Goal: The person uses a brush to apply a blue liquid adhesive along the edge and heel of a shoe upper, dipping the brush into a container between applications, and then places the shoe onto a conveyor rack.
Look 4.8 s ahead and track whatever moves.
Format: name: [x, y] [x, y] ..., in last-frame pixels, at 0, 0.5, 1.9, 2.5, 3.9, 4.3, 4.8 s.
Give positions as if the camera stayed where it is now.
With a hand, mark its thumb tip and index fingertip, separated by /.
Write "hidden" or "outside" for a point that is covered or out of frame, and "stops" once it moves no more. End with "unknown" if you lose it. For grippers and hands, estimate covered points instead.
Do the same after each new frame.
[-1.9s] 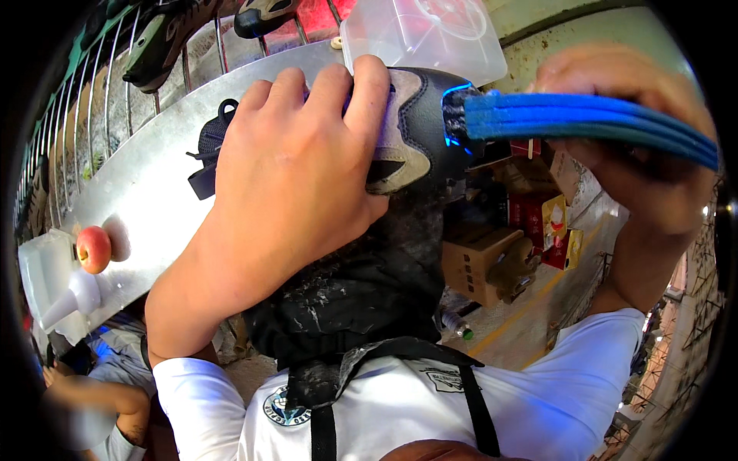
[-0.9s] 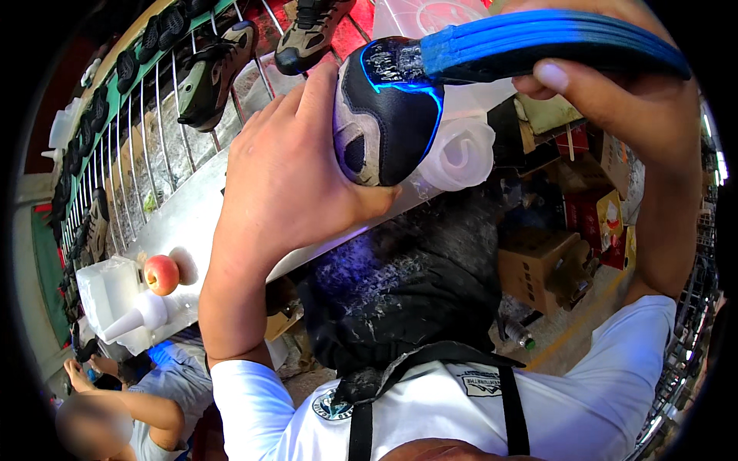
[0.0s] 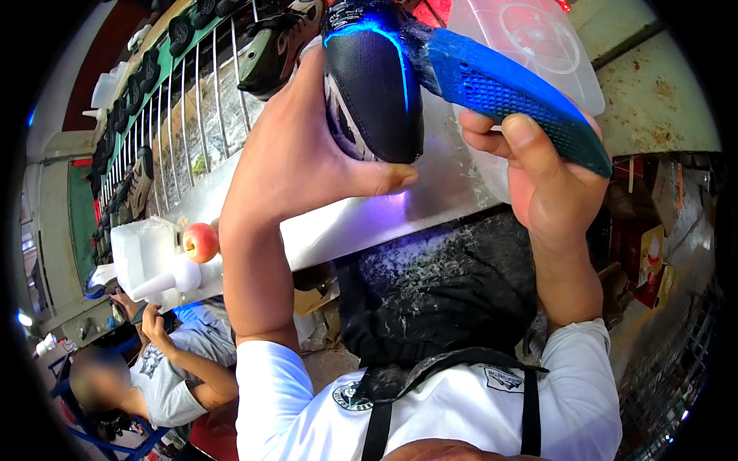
dark green glue brush: [513, 92] [481, 122] [480, 143] [468, 158] [554, 186] [552, 185] [514, 202]
tan and black shoe upper: [371, 86] [362, 103] [354, 125] [351, 131] [330, 117] [319, 125] [402, 228]
left hand: [398, 170]/[357, 51] [392, 191]/[380, 36] [377, 180]/[372, 54] [374, 164]/[370, 54] [357, 169]/[282, 86] [333, 177]/[262, 96] [369, 248]/[360, 150]
right hand: [517, 120]/[490, 85] [484, 149]/[469, 105] [483, 163]/[467, 123] [466, 173]/[458, 131] [556, 186]/[556, 171] [555, 187]/[550, 175] [551, 210]/[515, 194]

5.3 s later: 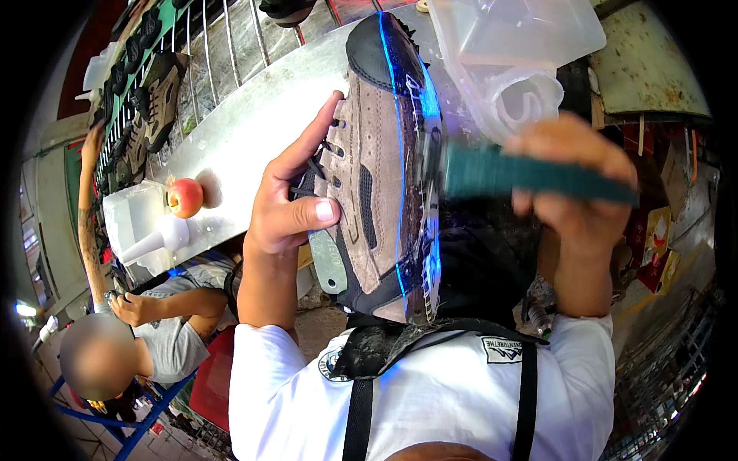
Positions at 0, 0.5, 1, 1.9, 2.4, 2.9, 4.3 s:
dark green glue brush: [533, 175] [541, 143] [514, 195] [486, 262] [508, 254] [537, 248] [591, 135]
tan and black shoe upper: [378, 179] [378, 184] [374, 185] [354, 181] [357, 183] [344, 173] [328, 196]
left hand: [334, 214]/[338, 101] [329, 253]/[340, 121] [333, 233]/[334, 117] [316, 203]/[317, 103] [310, 179]/[308, 97] [282, 151]/[300, 98] [287, 220]/[353, 212]
right hand: [530, 218]/[527, 168] [540, 168]/[546, 134] [508, 210]/[515, 163] [476, 282]/[490, 231] [503, 287]/[500, 224] [534, 268]/[514, 186] [408, 188]/[347, 161]

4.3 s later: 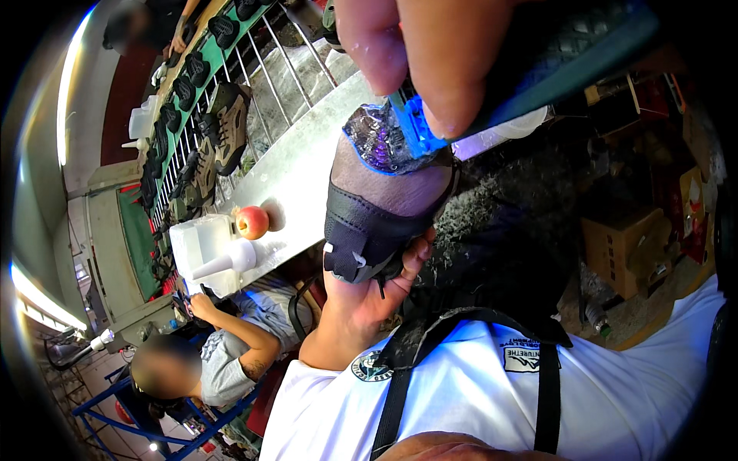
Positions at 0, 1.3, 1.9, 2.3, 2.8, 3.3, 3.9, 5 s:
dark green glue brush: [530, 75] [501, 113] [461, 301] [437, 119] [593, 80] [554, 152] [557, 162] [528, 165]
tan and black shoe upper: [386, 190] [405, 220] [372, 228] [345, 232] [277, 281] [283, 154] [309, 167] [327, 168]
left hand: [354, 212]/[408, 202] [411, 225]/[458, 224] [343, 228]/[398, 201] [287, 245]/[338, 184] [255, 239]/[288, 163] [265, 153]/[231, 148] [285, 149]/[269, 149] [303, 161]/[307, 165]
right hand: [434, 134]/[397, 129] [533, 128]/[492, 112] [456, 261]/[455, 225] [430, 128]/[428, 119] [627, 97]/[601, 82] [572, 160]/[553, 137] [576, 165]/[553, 147] [512, 166]/[506, 144]

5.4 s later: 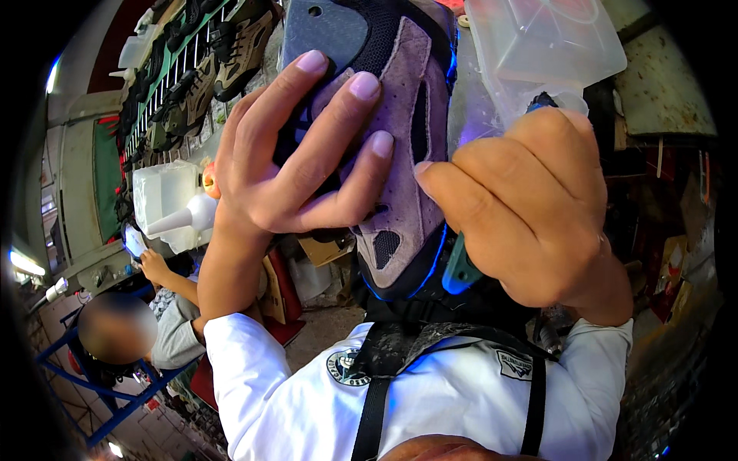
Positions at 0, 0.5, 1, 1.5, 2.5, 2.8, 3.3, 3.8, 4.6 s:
dark green glue brush: [490, 213] [483, 204] [519, 214] [490, 234] [522, 195] [560, 172] [600, 157] [623, 169] [480, 220]
tan and black shoe upper: [392, 138] [406, 140] [403, 152] [410, 154] [402, 153] [393, 150] [374, 146] [359, 148] [384, 141]
left hand: [353, 126]/[387, 134] [365, 139]/[410, 150] [369, 142]/[401, 155] [368, 141]/[408, 154] [367, 143]/[399, 152] [354, 143]/[382, 150] [340, 141]/[358, 145] [334, 137]/[345, 145] [348, 155]/[372, 157]
right hand: [465, 202]/[450, 169] [462, 208]/[455, 176] [492, 182]/[501, 160] [474, 216]/[470, 186] [509, 167]/[500, 150] [545, 157]/[540, 141] [584, 143]/[587, 136] [612, 158]/[614, 151] [449, 185]/[455, 160]

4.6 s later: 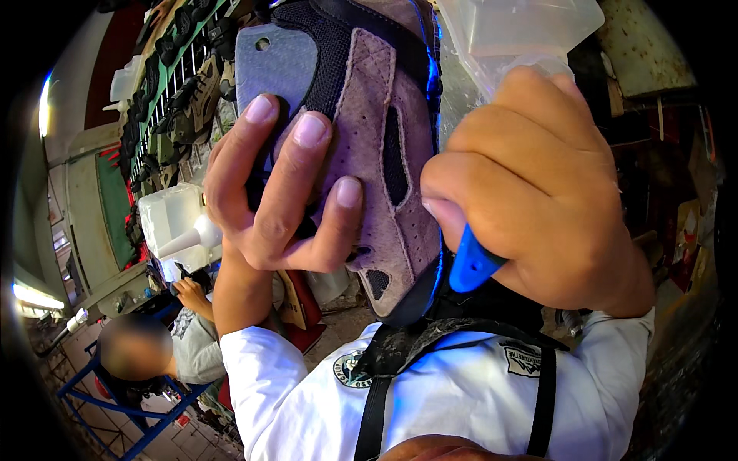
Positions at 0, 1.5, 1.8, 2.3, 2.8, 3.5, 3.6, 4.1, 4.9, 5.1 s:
dark green glue brush: [484, 248] [675, 194] [668, 206] [663, 217] [619, 164] [495, 145] [494, 155] [578, 136] hidden hidden
tan and black shoe upper: [367, 156] [335, 126] [313, 13] outside outside outside outside outside stops
left hand: [330, 174]/[350, 182] [298, 118]/[306, 114] outside outside outside [330, 154]/[318, 119] [330, 154]/[319, 120] [342, 158]/[334, 127] [338, 158]/[330, 130] [295, 240]/[237, 244]
right hand: [447, 203]/[449, 179] [654, 165]/[660, 166] [697, 201]/[678, 202] [705, 225]/[686, 207] [642, 181]/[625, 141] [485, 154]/[491, 133] [485, 160]/[487, 146] [578, 142]/[584, 113] unknown

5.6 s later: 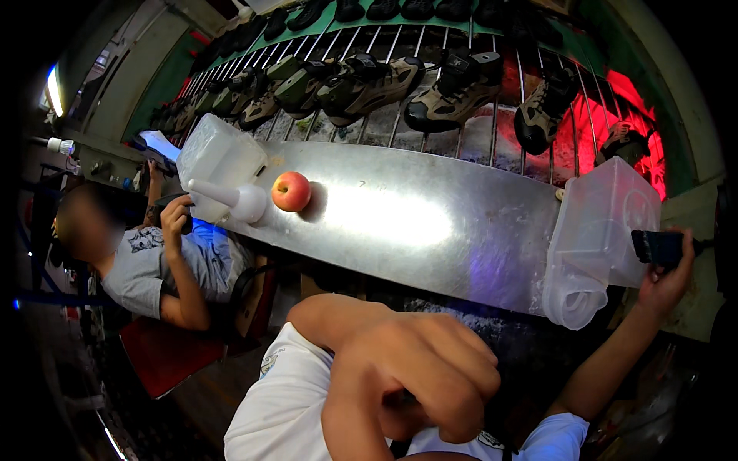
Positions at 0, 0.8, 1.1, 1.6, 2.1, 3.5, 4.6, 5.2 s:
dark green glue brush: [665, 247] [663, 263] [659, 256] [661, 254] [598, 314] [491, 281] [504, 298] [516, 270]
tan and black shoe upper: [307, 88] [307, 88] [312, 90] [366, 15] [456, 211] [415, 297] [400, 296] [400, 295]
left hand: [446, 409]/[386, 445] [324, 74]/[340, 51] [331, 72]/[346, 54] [357, 29]/outside [431, 270]/[410, 124] [413, 325]/[417, 322] [409, 326]/[409, 328] [409, 327]/[406, 330]
right hand: [691, 237]/[677, 231] [692, 241]/[672, 235] [692, 238]/[671, 234] [691, 246]/[673, 234] [598, 311]/[603, 301] [509, 303]/[491, 280] [495, 306]/[503, 288] [505, 275]/[514, 259]

